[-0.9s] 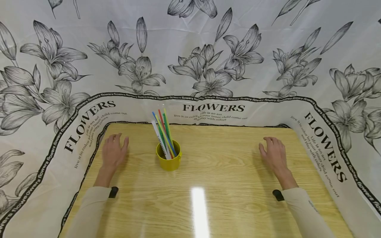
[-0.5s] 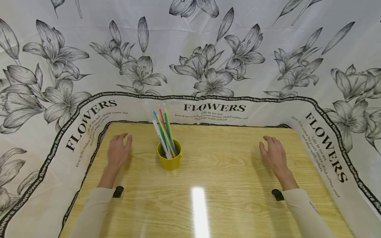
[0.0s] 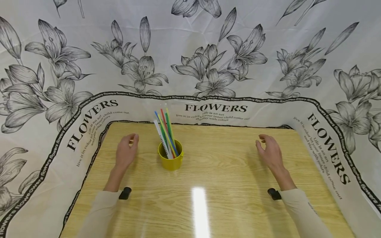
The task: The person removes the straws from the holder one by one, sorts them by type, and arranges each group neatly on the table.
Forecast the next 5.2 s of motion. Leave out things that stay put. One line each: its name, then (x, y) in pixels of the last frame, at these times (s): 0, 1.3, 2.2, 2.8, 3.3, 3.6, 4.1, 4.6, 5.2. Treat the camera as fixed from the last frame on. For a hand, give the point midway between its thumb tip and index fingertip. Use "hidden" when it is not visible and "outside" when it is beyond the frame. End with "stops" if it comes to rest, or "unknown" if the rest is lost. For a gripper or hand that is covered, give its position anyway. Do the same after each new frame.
left hand: (144, 135) (162, 141) (168, 145) stops
right hand: (263, 138) (241, 131) (223, 129) (205, 128) (194, 128) (187, 128) (179, 129) (177, 131) (177, 131)

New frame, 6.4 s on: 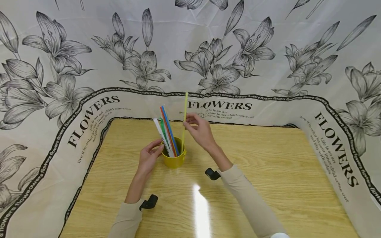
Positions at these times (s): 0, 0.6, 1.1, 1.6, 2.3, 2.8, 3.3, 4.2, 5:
yellow wrapped straw: (185, 122) (200, 116) (205, 124) (206, 134) (202, 154) (201, 162) (199, 165) (195, 166) (195, 166)
right hand: (190, 120) (207, 110) (213, 117) (213, 128) (211, 143) (207, 153) (204, 155) (203, 150) (195, 132)

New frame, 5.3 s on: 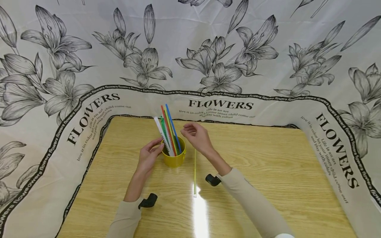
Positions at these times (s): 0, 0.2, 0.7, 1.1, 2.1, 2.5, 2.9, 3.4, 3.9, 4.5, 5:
blue wrapped straw: (174, 128) (174, 128) (173, 128) (180, 125) (202, 115) (206, 123) (207, 131) (208, 141) (207, 151) (202, 162) (200, 162)
right hand: (189, 129) (184, 130) (182, 132) (186, 130) (208, 114) (212, 120) (213, 127) (214, 137) (213, 146) (209, 157) (206, 158)

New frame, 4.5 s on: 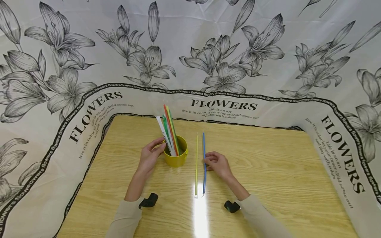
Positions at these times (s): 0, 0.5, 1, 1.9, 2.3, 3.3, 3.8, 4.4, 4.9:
right hand: (211, 157) (208, 159) (206, 158) (206, 140) (202, 133) (182, 131) (179, 131) (179, 131) (184, 130)

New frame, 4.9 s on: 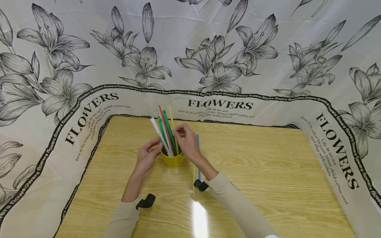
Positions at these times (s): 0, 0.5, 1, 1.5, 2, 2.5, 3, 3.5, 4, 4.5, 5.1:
yellow wrapped straw: (174, 130) (183, 126) (193, 123) (200, 125) (204, 135) (206, 145) (206, 154) (203, 162) stops
right hand: (180, 131) (189, 125) (201, 117) (207, 118) (212, 127) (214, 136) (212, 147) (210, 154) (208, 155) (207, 156) (206, 148)

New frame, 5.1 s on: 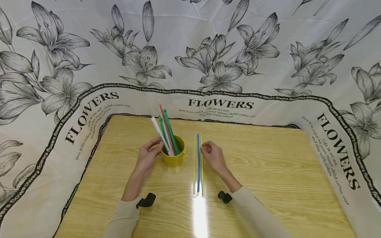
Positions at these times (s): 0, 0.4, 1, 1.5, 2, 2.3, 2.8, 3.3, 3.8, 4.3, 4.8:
red wrapped straw: (168, 130) (168, 130) (168, 130) (168, 130) (168, 130) (167, 129) (166, 129) (171, 130) (182, 125) (191, 122) (199, 121)
right hand: (207, 147) (205, 139) (195, 132) (184, 132) (176, 135) (175, 135) (175, 135) (178, 137) (186, 130) (195, 123) (206, 118)

